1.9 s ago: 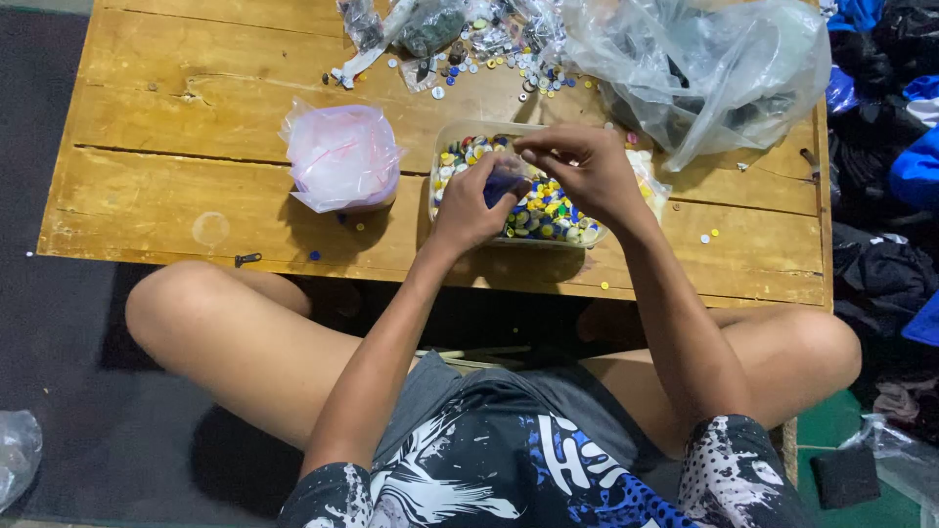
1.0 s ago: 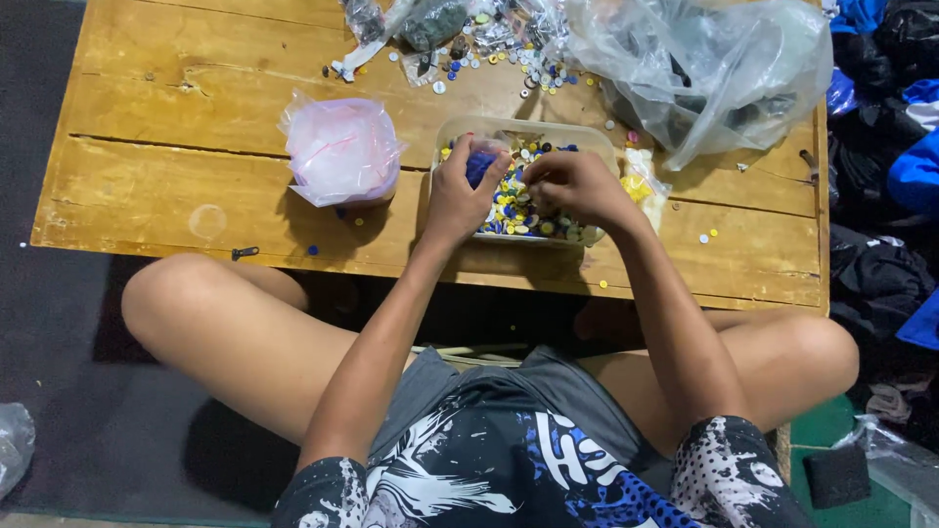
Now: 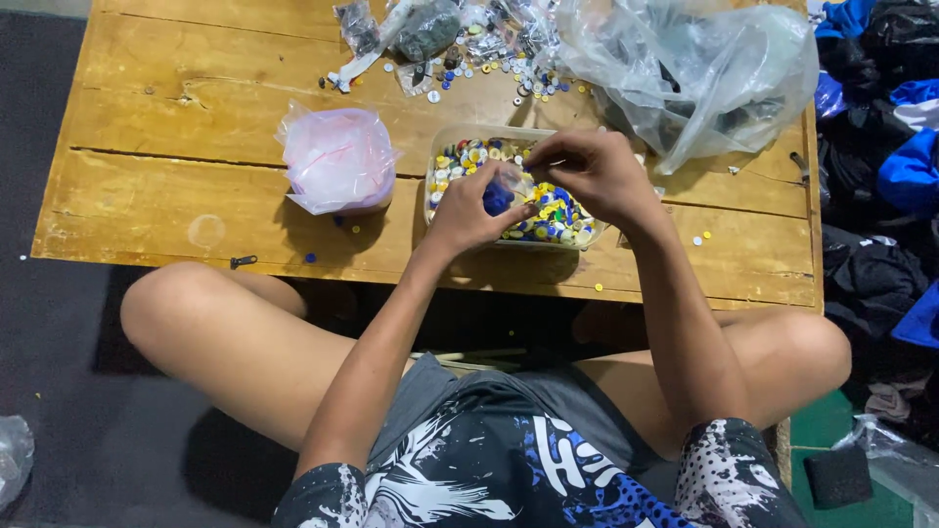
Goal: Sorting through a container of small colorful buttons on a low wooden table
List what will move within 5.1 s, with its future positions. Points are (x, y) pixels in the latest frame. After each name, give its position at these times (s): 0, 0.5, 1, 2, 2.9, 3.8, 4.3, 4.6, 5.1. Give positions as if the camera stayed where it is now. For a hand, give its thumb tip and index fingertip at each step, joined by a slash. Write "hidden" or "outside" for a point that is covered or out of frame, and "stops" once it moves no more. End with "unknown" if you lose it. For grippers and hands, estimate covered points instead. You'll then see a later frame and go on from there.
small clear bag of blue buttons: (502, 191) (501, 189) (499, 187) (459, 160) (461, 160) (506, 194) (498, 186) (487, 176) (479, 173)
left hand: (535, 212)/(516, 176) (531, 210)/(515, 174) (524, 195)/(514, 179) (474, 178)/(458, 133) (479, 169)/(465, 133) (527, 204)/(513, 181) (517, 188)/(513, 180) (506, 168)/(506, 164) (498, 159)/(495, 151)
right hand: (537, 174)/(527, 158) (520, 178)/(511, 166) (529, 158)/(518, 148) (547, 167)/(533, 159) (538, 162)/(534, 161) (542, 174)/(516, 171) (540, 152)/(522, 134) (534, 186)/(547, 162) (497, 207)/(502, 180)

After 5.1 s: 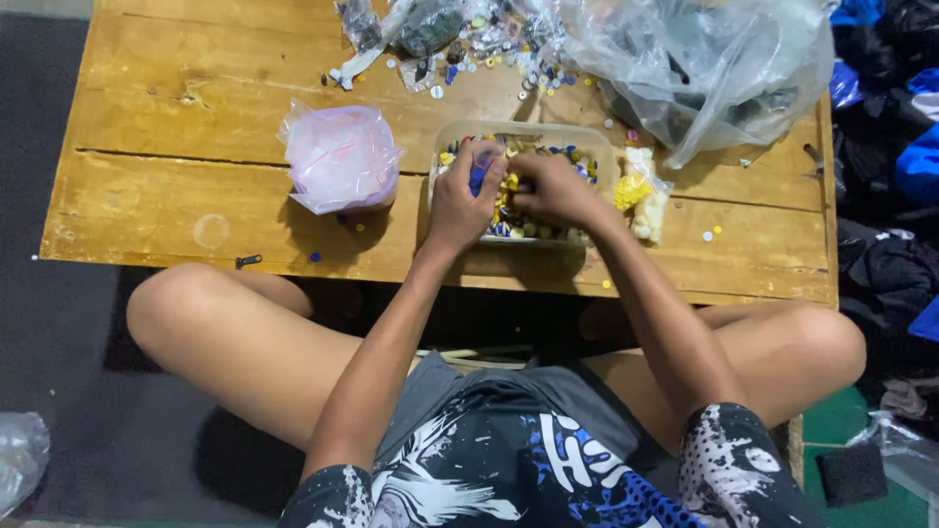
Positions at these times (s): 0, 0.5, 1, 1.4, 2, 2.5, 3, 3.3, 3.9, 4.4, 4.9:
left hand: (502, 155)/(499, 147) (492, 152)/(489, 148) (494, 152)/(491, 149) (495, 153)/(492, 147) (495, 151)/(492, 146) (523, 175)/(511, 159) (500, 157)/(497, 154) stops
right hand: (502, 203)/(507, 177) (546, 171)/(533, 146) (553, 176)/(533, 152) (562, 157)/(546, 148) (544, 184)/(540, 179) (538, 161)/(546, 143) (540, 165)/(535, 156) (506, 221)/(499, 195) (557, 175)/(530, 154) (558, 166)/(547, 160) (522, 180)/(519, 172)

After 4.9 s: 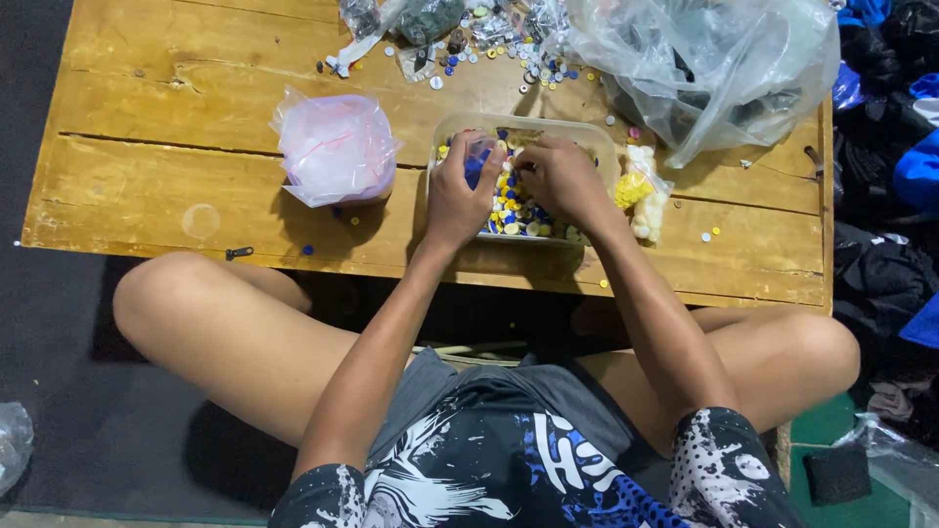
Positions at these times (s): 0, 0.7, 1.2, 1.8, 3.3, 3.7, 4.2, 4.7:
right hand: (523, 176)/(520, 167) (546, 159)/(537, 146) (520, 185)/(514, 171) (545, 158)/(529, 154) (525, 190)/(524, 177) (529, 183)/(527, 169) (538, 169)/(532, 158) (528, 175)/(526, 164)

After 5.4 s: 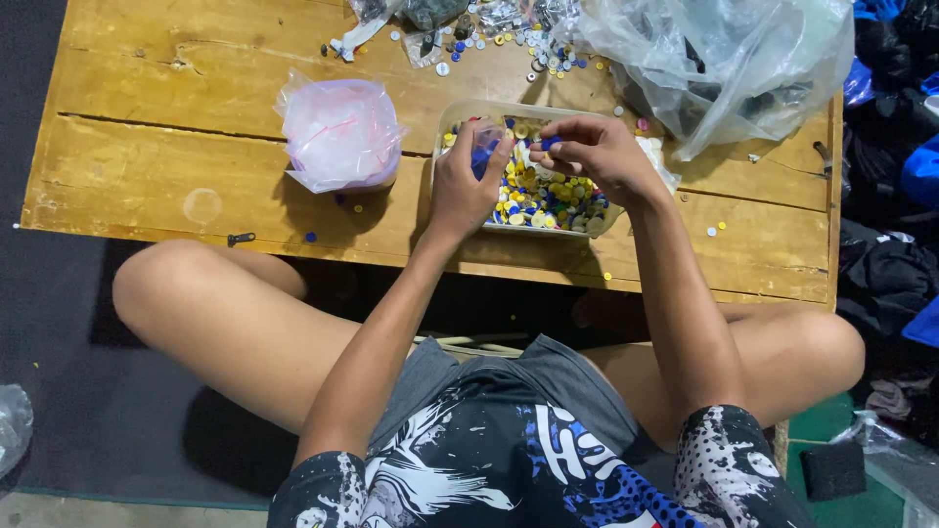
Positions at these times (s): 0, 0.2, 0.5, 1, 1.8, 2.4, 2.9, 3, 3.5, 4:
small clear bag of blue buttons: (486, 150) (486, 149) (489, 152) (506, 161) (519, 176) (522, 172) (502, 148) (495, 147) stops
left hand: (510, 139)/(501, 127) (512, 138)/(501, 127) (517, 145)/(505, 134) (533, 162)/(519, 147) (544, 204)/(533, 167) (527, 205)/(542, 157) (518, 165)/(517, 131) (510, 157)/(509, 122) stops
right hand: (550, 148)/(542, 133) (544, 152)/(542, 135) (547, 141)/(552, 127) (564, 143)/(556, 137) (558, 159)/(538, 154) (551, 132)/(546, 127) (548, 201)/(541, 184) (539, 203)/(531, 187) (560, 164)/(550, 156) (550, 163)/(537, 153)

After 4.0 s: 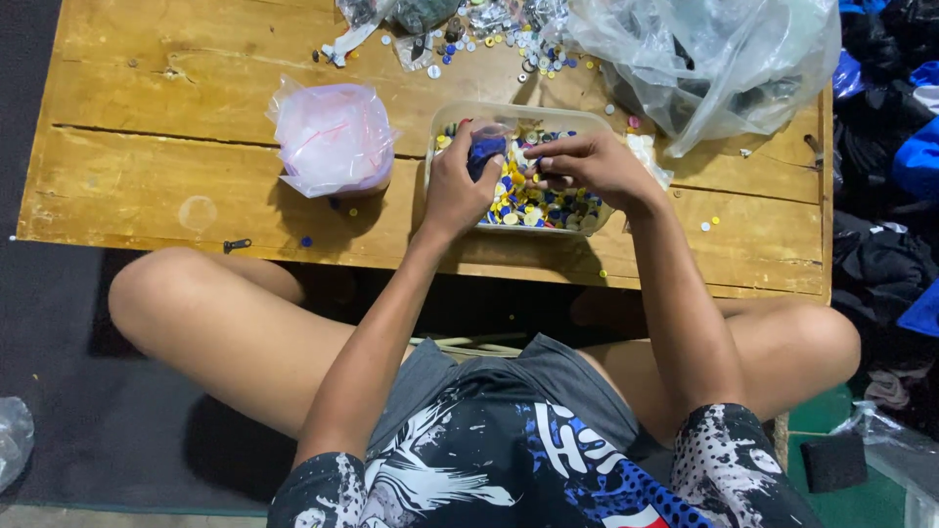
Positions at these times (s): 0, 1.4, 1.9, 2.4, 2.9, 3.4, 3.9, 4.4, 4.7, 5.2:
small clear bag of blue buttons: (486, 150) (488, 150) (499, 160) (507, 171) (435, 120) (431, 125) (451, 133) (478, 142) (476, 144) (487, 160)
left hand: (500, 159)/(496, 125) (503, 159)/(499, 123) (512, 176)/(514, 137) (537, 185)/(520, 155) (468, 114)/(453, 101) (463, 117)/(446, 107) (484, 133)/(470, 118) (508, 141)/(494, 128) (506, 140)/(492, 130) (514, 162)/(503, 145)
right hand: (542, 163)/(529, 153) (542, 159)/(532, 148) (555, 137)/(539, 131) (530, 154)/(521, 149) (489, 163)/(479, 147) (525, 182)/(511, 167) (557, 152)/(544, 141) (516, 171)/(513, 155) (514, 159)/(511, 144) (541, 161)/(533, 141)

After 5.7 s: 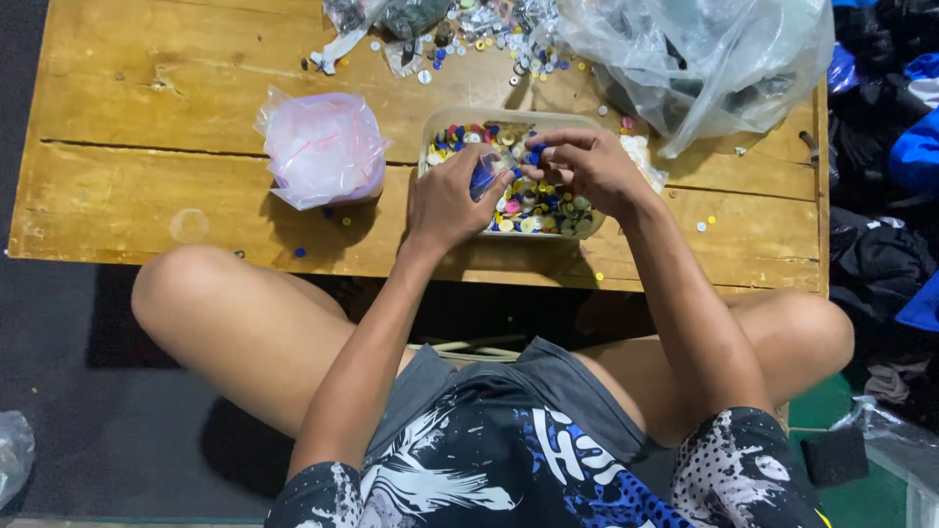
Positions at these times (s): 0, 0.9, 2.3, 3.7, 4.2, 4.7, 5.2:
small clear bag of blue buttons: (487, 173) (486, 171) (487, 175) (495, 178) (493, 176) (483, 168) (455, 156)
left hand: (507, 176)/(497, 157) (507, 176)/(497, 157) (509, 180)/(498, 163) (506, 192)/(499, 167) (504, 191)/(497, 165) (505, 170)/(497, 161) (489, 147)/(465, 136)
right hand: (542, 156)/(533, 143) (535, 161)/(538, 144) (543, 145)/(540, 136) (530, 150)/(519, 132) (521, 139)/(512, 123) (534, 133)/(513, 114) (511, 180)/(494, 169)

